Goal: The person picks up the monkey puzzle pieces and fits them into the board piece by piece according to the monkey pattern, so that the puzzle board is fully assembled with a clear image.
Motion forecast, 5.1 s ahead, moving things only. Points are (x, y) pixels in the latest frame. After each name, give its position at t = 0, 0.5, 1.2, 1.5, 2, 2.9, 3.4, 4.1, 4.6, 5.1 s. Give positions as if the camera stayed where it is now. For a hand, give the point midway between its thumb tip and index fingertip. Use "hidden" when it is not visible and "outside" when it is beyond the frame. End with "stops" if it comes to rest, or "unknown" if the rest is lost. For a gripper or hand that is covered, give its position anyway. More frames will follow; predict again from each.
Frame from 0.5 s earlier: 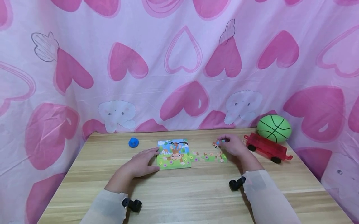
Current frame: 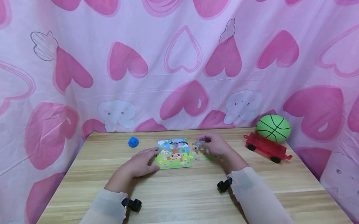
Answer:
blue and orange puzzle piece: (197, 146) (185, 148) stops
green puzzle piece with flowers: (195, 157) (195, 157) (195, 157) (195, 157) (195, 157) (195, 157) (194, 154) (191, 152) (169, 154) (163, 155)
right hand: (199, 142) (184, 146) (180, 150) (180, 152) (182, 148) (194, 153) (194, 155) (190, 149) (169, 154) (163, 156)

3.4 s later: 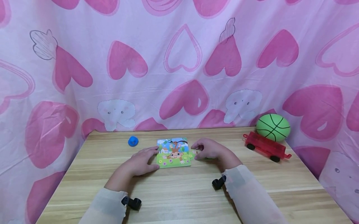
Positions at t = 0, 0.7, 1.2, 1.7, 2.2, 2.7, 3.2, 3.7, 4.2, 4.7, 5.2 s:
green puzzle piece with flowers: (194, 154) (190, 151) (169, 153) (163, 154) (163, 158) stops
right hand: (194, 155) (190, 149) (169, 153) (162, 155) (163, 159) (163, 160) (163, 161) (164, 161) (171, 150) (202, 144) (206, 151)

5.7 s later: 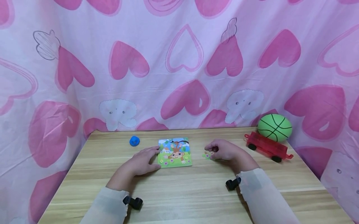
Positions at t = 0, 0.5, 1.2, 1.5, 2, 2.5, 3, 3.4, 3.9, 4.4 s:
green puzzle piece with monkey face part: (209, 154) (208, 154) (195, 155) (184, 156) (175, 156) (174, 159) stops
right hand: (209, 155) (209, 156) (194, 154) (183, 155) (173, 157) (174, 160) (174, 162) (174, 158) (186, 146) (210, 140)

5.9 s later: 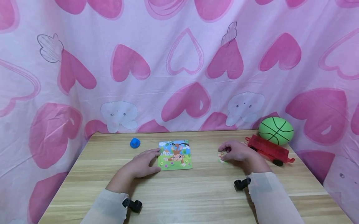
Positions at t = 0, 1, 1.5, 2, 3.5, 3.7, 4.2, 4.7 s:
green puzzle piece with monkey ear and yellow flower: (223, 156) (221, 154) (210, 152) (187, 157) (186, 160) stops
right hand: (221, 157) (221, 156) (211, 151) (187, 154) (184, 161) stops

